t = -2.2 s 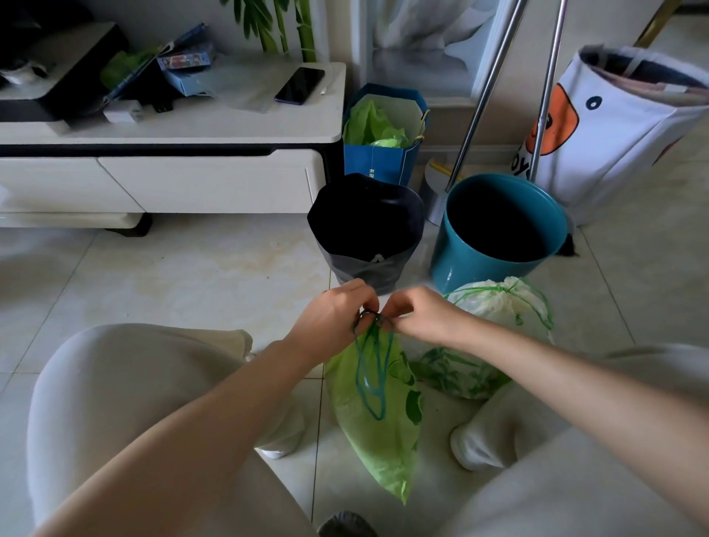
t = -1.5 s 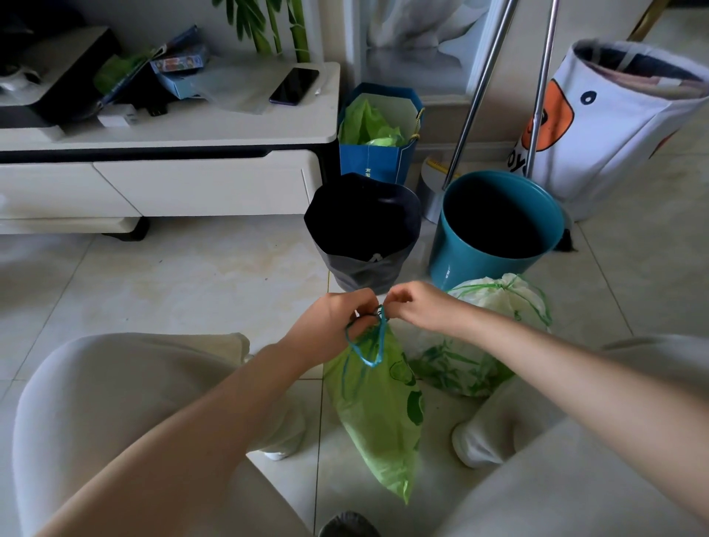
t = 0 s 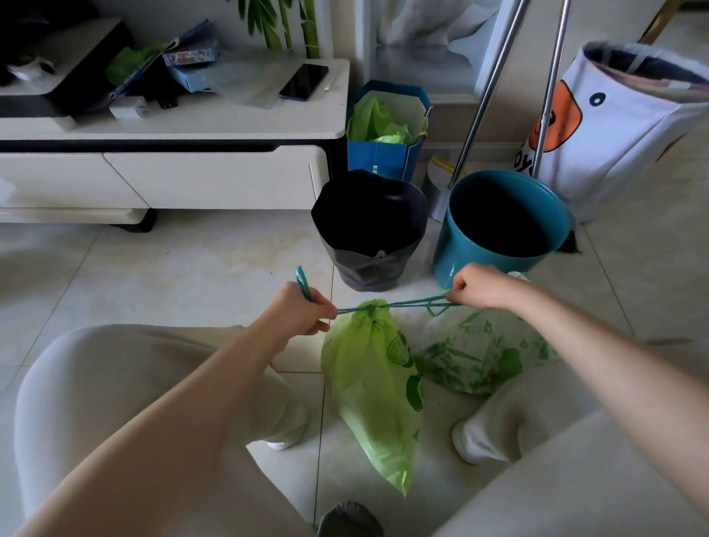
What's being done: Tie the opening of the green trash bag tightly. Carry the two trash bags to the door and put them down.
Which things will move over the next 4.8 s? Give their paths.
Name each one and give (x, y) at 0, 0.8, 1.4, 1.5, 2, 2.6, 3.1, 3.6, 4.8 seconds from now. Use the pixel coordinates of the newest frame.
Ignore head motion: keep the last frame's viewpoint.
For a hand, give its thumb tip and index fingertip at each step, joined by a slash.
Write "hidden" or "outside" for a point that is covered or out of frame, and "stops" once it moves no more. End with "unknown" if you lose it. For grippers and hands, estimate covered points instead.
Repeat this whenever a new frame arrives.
green trash bag: (374, 387) (377, 387) (388, 394) (387, 394) (392, 384) (401, 369) (404, 367) (407, 369) (507, 301)
white trash bag with green leaf print: (483, 345) (483, 345) (483, 345) (483, 345) (483, 345) (483, 345) (494, 332) (494, 340) (574, 292)
left hand: (334, 313)/(330, 313) (291, 275)/(295, 270) (373, 359)/(365, 344) (366, 364)/(362, 358) (375, 240)/(385, 254) (397, 222)/(411, 226) (417, 232)/(430, 240) (434, 239)/(443, 249) (589, 232)/(569, 247)
right hand: (445, 295)/(464, 305) (470, 239)/(488, 247) (467, 243)/(473, 253) (468, 243)/(475, 252) (457, 218)/(455, 235) (478, 270)/(465, 273) (533, 280)/(545, 291) (461, 271)/(458, 258) (605, 222)/(611, 240)

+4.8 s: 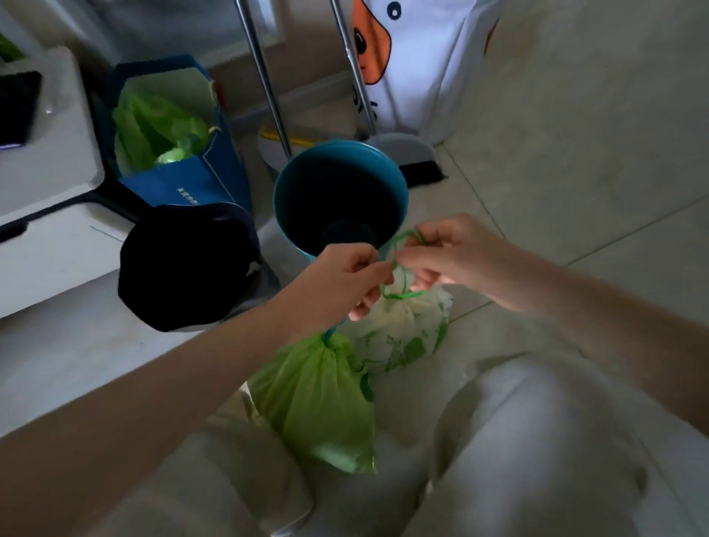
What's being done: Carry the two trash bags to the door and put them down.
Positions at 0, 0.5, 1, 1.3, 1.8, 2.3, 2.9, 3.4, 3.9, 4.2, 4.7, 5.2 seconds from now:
green trash bag: (321, 401) (493, 394) hidden hidden hidden hidden hidden hidden hidden hidden hidden hidden
white trash bag with green leaf print: (401, 327) (501, 279) hidden hidden hidden hidden hidden hidden hidden hidden hidden hidden
left hand: (388, 265)/(376, 287) (529, 295)/(529, 326) unknown
right hand: (395, 259)/(409, 274) (631, 250)/(645, 271) unknown

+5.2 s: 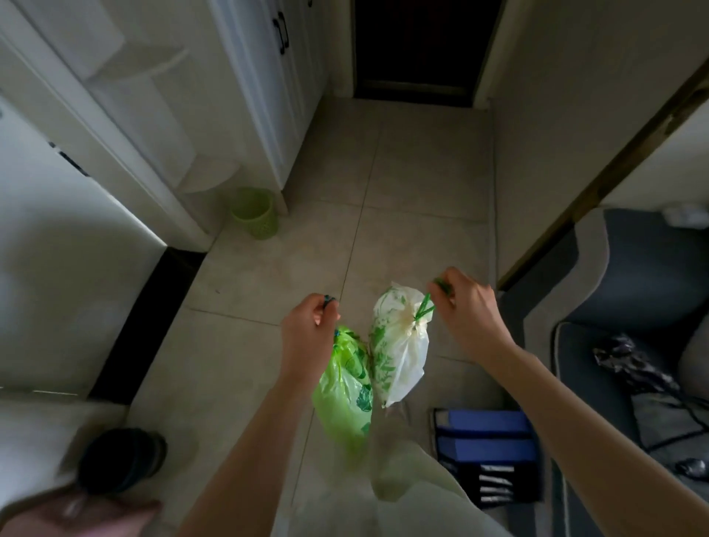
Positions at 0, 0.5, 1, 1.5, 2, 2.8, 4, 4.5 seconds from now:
green trash bag: (345, 385) (374, 200) (375, 98) (387, 33) outside outside (361, 9) (357, 14)
white trash bag with green leaf print: (400, 343) (424, 180) (415, 85) (422, 16) outside outside outside (375, 13)
left hand: (332, 303)/(337, 313) (364, 143)/(365, 155) (380, 58)/(381, 67) outside/(384, 10) outside outside (355, 8)/(356, 9) unknown
right hand: (433, 285)/(442, 296) (439, 135)/(441, 142) (436, 52)/(439, 58) outside outside outside outside (380, 6)/(381, 11)

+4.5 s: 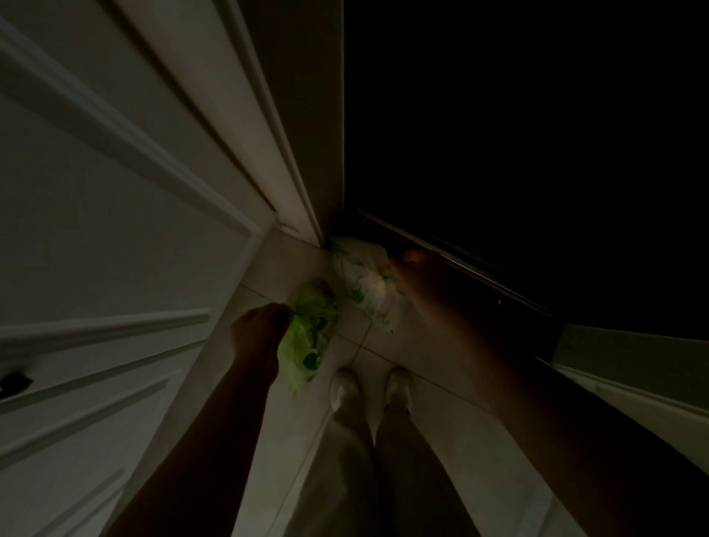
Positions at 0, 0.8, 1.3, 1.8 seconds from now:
green trash bag: (291, 303) (287, 266) (281, 264) (277, 270)
white trash bag with green leaf print: (369, 281) (362, 233) stops
right hand: (394, 258)/(395, 269) (379, 159)/(378, 166) (380, 161)/(380, 164) (388, 160)/(390, 162)

